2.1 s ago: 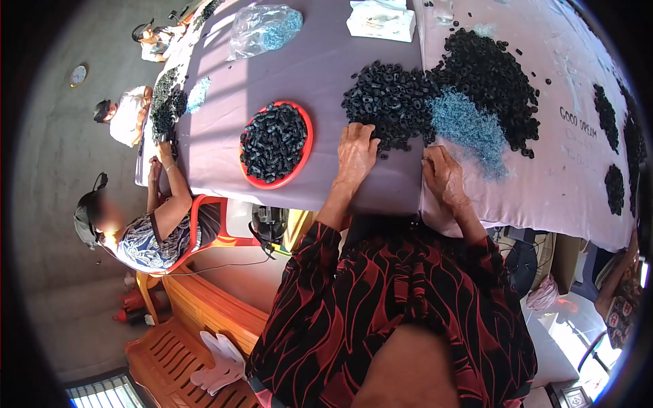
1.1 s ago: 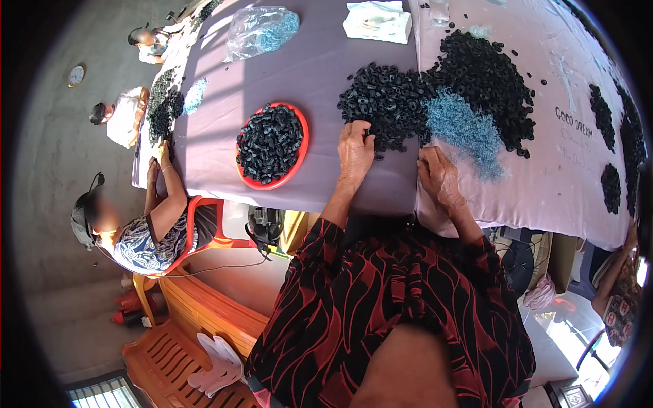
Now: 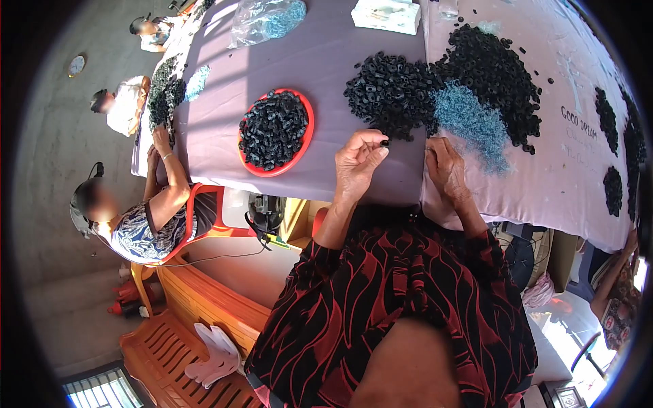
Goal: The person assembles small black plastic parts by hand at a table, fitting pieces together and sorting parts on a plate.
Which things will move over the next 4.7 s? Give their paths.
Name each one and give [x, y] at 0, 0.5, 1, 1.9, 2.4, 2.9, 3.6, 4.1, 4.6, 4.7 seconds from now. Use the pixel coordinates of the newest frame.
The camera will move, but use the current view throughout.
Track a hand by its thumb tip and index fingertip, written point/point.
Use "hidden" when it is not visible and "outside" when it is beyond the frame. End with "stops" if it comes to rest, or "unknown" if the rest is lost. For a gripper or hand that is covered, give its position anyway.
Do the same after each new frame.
small black plastic part: [385, 143] [403, 164] [410, 169] [412, 175] [407, 175] [393, 171] [402, 171] [398, 172] [410, 165] [410, 167]
small black plastic ring: [386, 147] [386, 147] [386, 147] [386, 147] [386, 147] [386, 147] [403, 152] [416, 155] [419, 163] [415, 164]
tiny light blue insert: hidden [420, 154] [410, 162] [412, 168] hidden hidden hidden hidden hidden hidden
left hand: [394, 157]/[391, 146] [411, 179]/[410, 169] [416, 184]/[416, 176] [417, 188]/[419, 180] [413, 187]/[414, 181] [401, 183]/[402, 178] [408, 184]/[408, 178] [404, 187]/[404, 181] [415, 178]/[416, 171] [416, 181]/[416, 174]
right hand: [438, 161]/[437, 153] [432, 162]/[432, 156] [424, 169]/[424, 164] [426, 176]/[426, 174] [422, 182]/[419, 178] [418, 170]/[413, 167] [413, 152]/[414, 148] [433, 161]/[424, 157] [434, 169]/[428, 165] [432, 170]/[426, 166]

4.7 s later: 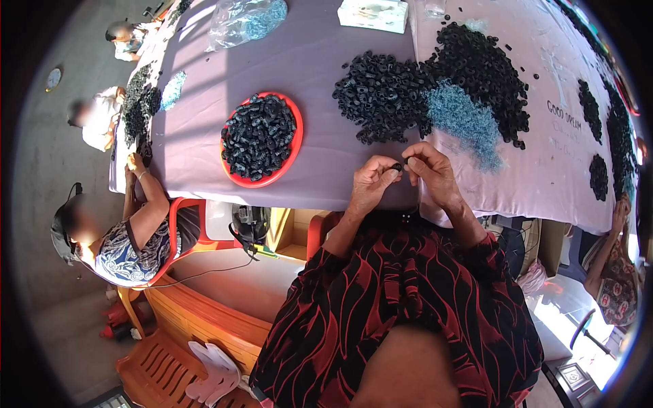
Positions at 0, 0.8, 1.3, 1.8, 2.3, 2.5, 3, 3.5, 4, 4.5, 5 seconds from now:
left hand: [403, 180]/[403, 173] [407, 185]/[408, 177] [407, 188]/[408, 184] [407, 188]/[407, 185] [409, 186]/[408, 184] [405, 186]/[405, 183] [406, 185]/[405, 182] [410, 181]/[407, 180] [410, 183]/[407, 181] [414, 182]/[411, 182] [414, 184]/[410, 185]
right hand: [420, 168]/[414, 164] [420, 178]/[416, 176] [420, 181]/[423, 178] [423, 186]/[422, 179] [422, 185]/[423, 180] [421, 185]/[421, 179] [415, 189]/[418, 179] [411, 188]/[417, 180] [411, 187]/[417, 179] [413, 188]/[421, 177] [411, 190]/[419, 183]

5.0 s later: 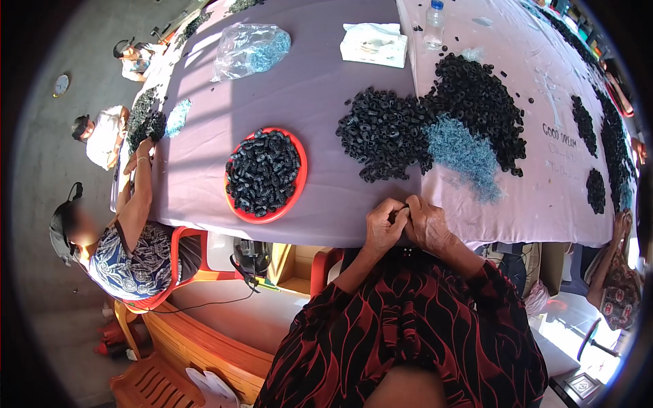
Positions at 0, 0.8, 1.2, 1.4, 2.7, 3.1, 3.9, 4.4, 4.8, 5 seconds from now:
small black plastic part: [404, 206] [404, 206] [396, 203] [395, 203] [381, 196] hidden hidden hidden hidden hidden
small black plastic ring: hidden hidden [399, 202] [397, 201] [383, 194] hidden hidden hidden hidden hidden
left hand: [413, 219]/[410, 220] [409, 219]/[407, 219] [402, 220]/[400, 220] [399, 221]/[398, 221] [388, 210]/[383, 207] [271, 187]/[264, 187] [368, 199]/[364, 203] [393, 206]/[388, 209] [402, 208]/[397, 210] [398, 209]/[393, 211]
right hand: [411, 225]/[419, 218] [409, 226]/[417, 215] [435, 213]/[438, 203] [445, 201]/[448, 198] [446, 202]/[446, 202] [444, 204]/[443, 201] [418, 226]/[418, 219] [474, 231]/[475, 224] [460, 213]/[462, 209] [443, 199]/[443, 192]

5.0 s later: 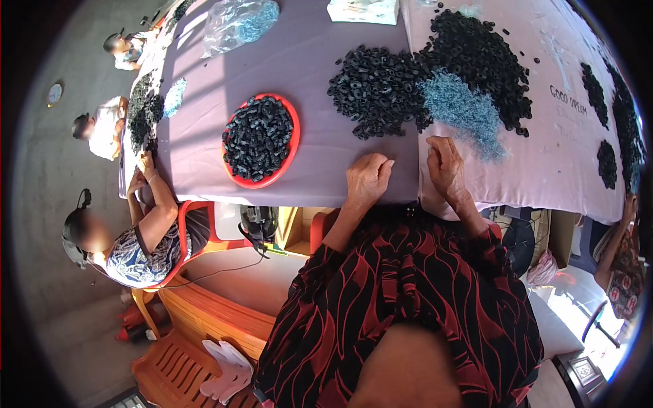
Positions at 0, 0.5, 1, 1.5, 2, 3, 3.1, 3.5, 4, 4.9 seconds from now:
small black plastic part: hidden hidden [358, 134] [388, 152] [390, 154] [394, 151] [395, 152] [399, 156] [406, 160] [406, 159]
left hand: [395, 170]/[391, 173] [363, 142]/[358, 135] [360, 143]/[366, 140] [393, 161]/[396, 155] [399, 164]/[400, 159] [402, 160]/[403, 156] [402, 161]/[403, 157] [407, 168]/[407, 163] [413, 171]/[413, 167] [414, 171]/[413, 166]
right hand: [442, 159]/[441, 152] [438, 160]/[436, 153] [439, 156]/[441, 150] [439, 158]/[441, 154] [415, 171]/[412, 164] [419, 165]/[421, 159] [418, 161]/[420, 155] [417, 168]/[418, 164] [432, 172]/[429, 167] [425, 146]/[431, 142]

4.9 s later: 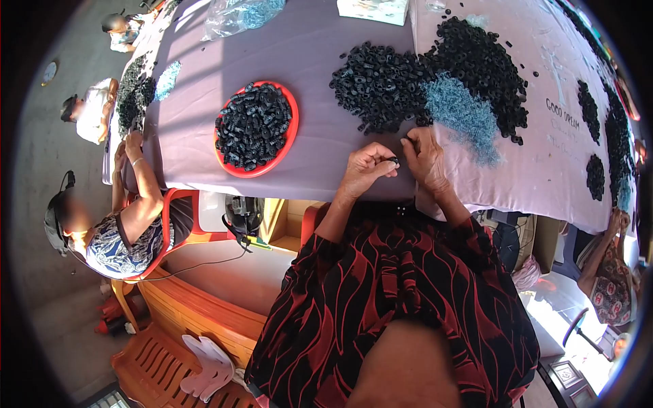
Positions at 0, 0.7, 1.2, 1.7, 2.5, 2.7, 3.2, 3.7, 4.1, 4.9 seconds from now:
small black plastic ring: hidden [411, 137] [402, 152] [399, 153] [403, 159] [403, 159] [403, 156] [405, 145] [402, 153] [403, 159]
right hand: [414, 148]/[420, 145] [424, 142]/[422, 137] [413, 160]/[410, 155] [410, 161]/[407, 155] [417, 170]/[422, 168] [418, 173]/[421, 168] [418, 171]/[419, 167] [418, 158]/[421, 154] [417, 167]/[419, 165] [421, 173]/[419, 167]

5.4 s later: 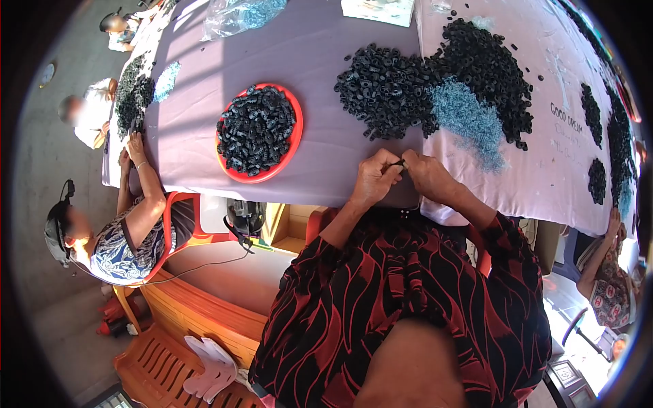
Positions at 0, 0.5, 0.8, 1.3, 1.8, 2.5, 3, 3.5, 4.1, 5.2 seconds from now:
small black plastic part: [398, 163] [392, 156] [391, 152] [391, 155] [388, 155] [387, 153] [390, 157] [392, 157] [395, 152] [400, 152]
small black plastic ring: [402, 161] [395, 155] [394, 151] hidden hidden hidden [394, 154] hidden hidden [403, 151]
left hand: [405, 174]/[406, 174] [401, 167]/[399, 168] stops
right hand: [420, 176]/[419, 171] [411, 171]/[411, 163] [402, 174]/[407, 159] [401, 171]/[407, 160] [398, 168]/[404, 162] [398, 169]/[404, 163] [393, 170]/[404, 155] [393, 173]/[402, 161] [401, 168]/[409, 160] [458, 151]/[457, 141]

